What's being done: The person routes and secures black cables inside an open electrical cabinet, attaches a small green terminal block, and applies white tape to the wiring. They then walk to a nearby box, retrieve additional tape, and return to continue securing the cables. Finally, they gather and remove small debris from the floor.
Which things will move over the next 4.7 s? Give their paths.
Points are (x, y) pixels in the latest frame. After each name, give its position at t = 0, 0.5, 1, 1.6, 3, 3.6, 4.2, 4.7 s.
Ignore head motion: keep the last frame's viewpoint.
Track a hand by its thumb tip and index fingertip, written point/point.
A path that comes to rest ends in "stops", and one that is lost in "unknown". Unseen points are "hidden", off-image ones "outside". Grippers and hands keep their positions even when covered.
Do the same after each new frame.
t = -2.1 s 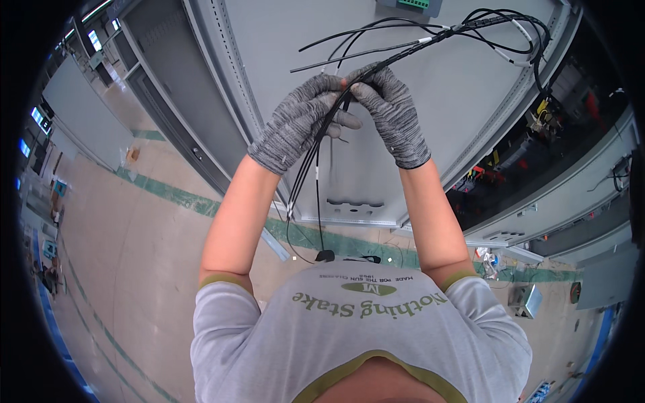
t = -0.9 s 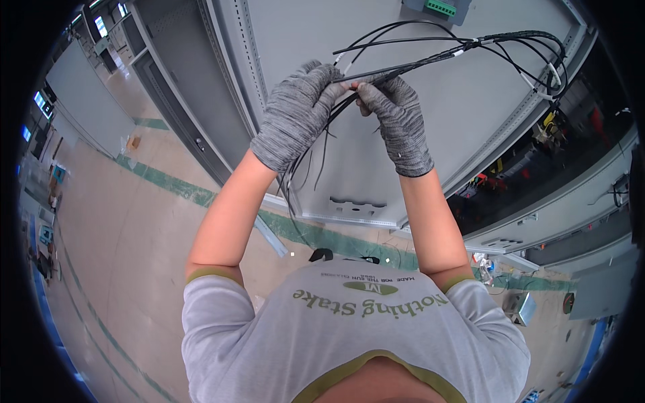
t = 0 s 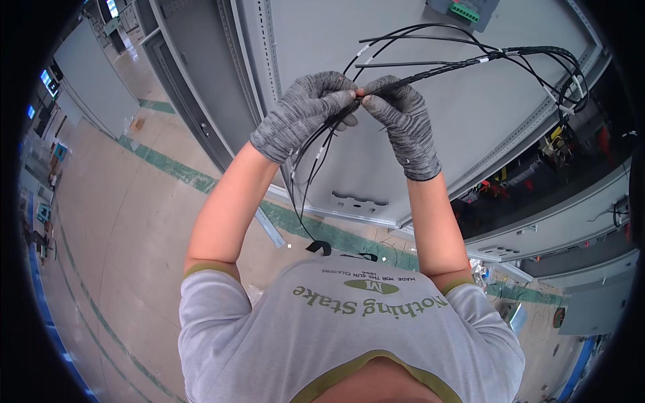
black wrapped cable bundle: (415, 78) (409, 77) (410, 83) (420, 72) outside outside outside outside
left hand: (355, 92)/(357, 96) (345, 107)/(346, 101) (351, 99)/(356, 108) (351, 105)/(349, 102) outside outside outside outside
right hand: (368, 98)/(365, 92) (360, 101)/(358, 96) (358, 108)/(358, 95) (362, 100)/(360, 97) outside outside (547, 32)/(550, 30) outside

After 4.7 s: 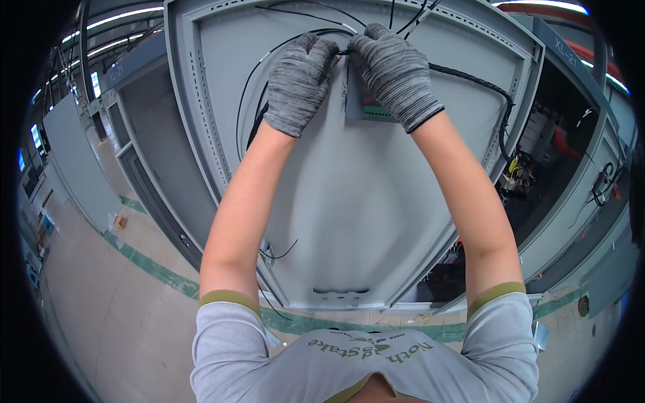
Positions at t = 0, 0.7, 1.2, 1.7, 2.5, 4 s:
black wrapped cable bundle: (368, 50) (356, 50) (350, 52) (354, 60) (358, 60) (367, 60)
left hand: (336, 59)/(332, 51) (340, 69)/(342, 58) (337, 110)/(333, 98) (342, 115)/(335, 113) (343, 109)/(338, 121) (339, 114)/(338, 117)
right hand: (362, 55)/(360, 47) (357, 53)/(361, 44) (359, 50)/(359, 43) (370, 68)/(371, 56) (347, 131)/(349, 121) (407, 124)/(413, 121)

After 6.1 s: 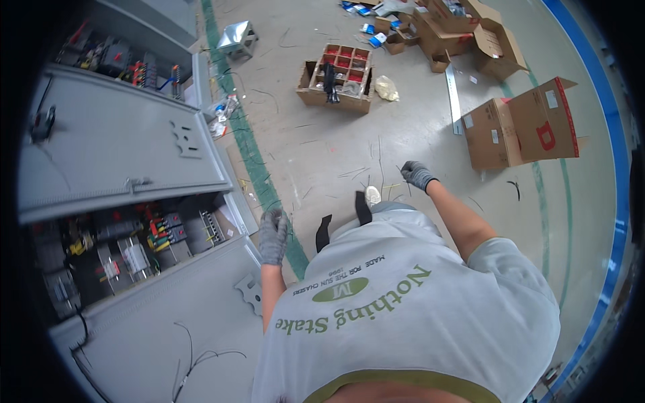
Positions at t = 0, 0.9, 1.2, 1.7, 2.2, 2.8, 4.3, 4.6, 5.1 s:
clear plastic bag of adhesive mounts: (386, 89) (386, 89) (386, 89) (387, 89) (389, 91) (388, 103) (386, 98) stops
left hand: (284, 218)/(280, 213) (329, 135)/(328, 132) (336, 141)/(333, 139) (343, 133)/(340, 133) (344, 127)/(341, 127) (345, 127)/(342, 127) (342, 128)/(340, 128) (343, 131)/(340, 131) (381, 54)/(380, 48)
right hand: (402, 174)/(403, 173) (389, 107)/(396, 105) (383, 95)/(386, 92) (389, 104)/(393, 97) (386, 103)/(389, 104) (388, 108)/(393, 104) (395, 110)/(396, 108) (400, 106)/(399, 109) (383, 53)/(381, 57)

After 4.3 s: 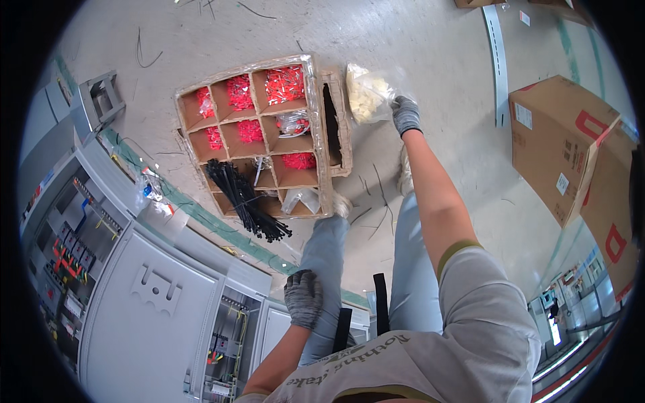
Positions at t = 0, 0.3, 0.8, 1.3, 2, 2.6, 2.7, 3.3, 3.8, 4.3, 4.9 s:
white square adhesive cable mount: hidden hidden (360, 395) hidden outside outside outside outside outside outside outside
left hand: (318, 282)/(313, 276) (321, 279)/(316, 272) outside unknown
right hand: (395, 105)/(395, 99) (408, 121)/(408, 125) (370, 386)/(366, 374) unknown

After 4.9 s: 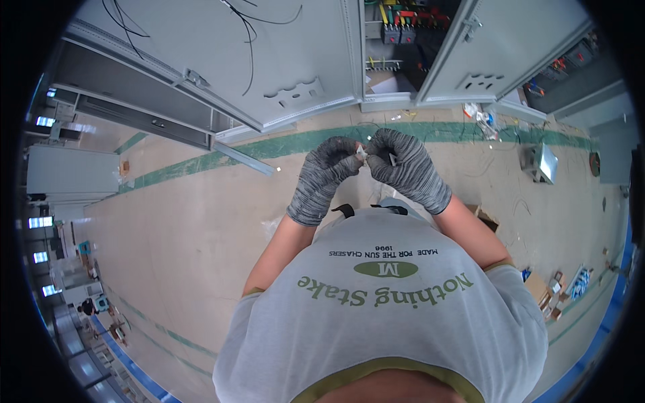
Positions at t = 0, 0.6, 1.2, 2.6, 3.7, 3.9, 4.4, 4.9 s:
white square adhesive cable mount: (361, 152) (364, 93) (311, 72) (198, 83) (205, 29) (191, 15) outside hidden
left hand: (361, 158)/(359, 147) (367, 96)/(360, 89) (308, 73)/(304, 61) (185, 88)/(194, 80) (200, 34)/(190, 21) (186, 22)/(175, 10) unknown
right hand: (372, 161)/(372, 154) (381, 91)/(377, 89) (318, 72)/(319, 72) (223, 59)/(227, 63) (202, 24)/(207, 26) (184, 12)/(190, 14) outside outside

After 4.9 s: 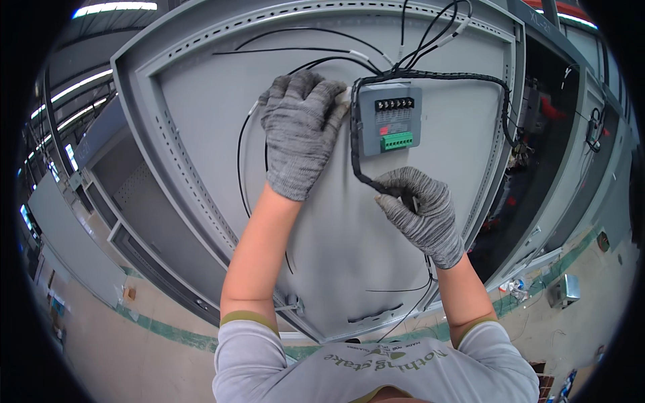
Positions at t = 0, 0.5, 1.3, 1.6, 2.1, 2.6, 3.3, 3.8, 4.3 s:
black wrapped cable bundle: (373, 80) (357, 85) (361, 90) (358, 84) (360, 84) (364, 86) (335, 157) stops
white square adhesive cable mount: (346, 95) (327, 94) (335, 94) (334, 90) (334, 91) (335, 91) (330, 90) hidden hidden
left hand: (342, 104)/(338, 88) (328, 107)/(330, 90) (328, 108)/(333, 88) (328, 104)/(332, 87) (326, 110)/(333, 90) (326, 109)/(336, 86) (374, 269)/(374, 251) (353, 261)/(348, 248) (354, 260)/(344, 246)
right hand: (382, 198)/(383, 183) (374, 204)/(373, 190) (356, 182)/(349, 122) (344, 175)/(347, 109) (333, 169)/(348, 99) (346, 176)/(355, 117) (392, 228)/(360, 236) (363, 258)/(360, 249) (363, 259)/(363, 254)

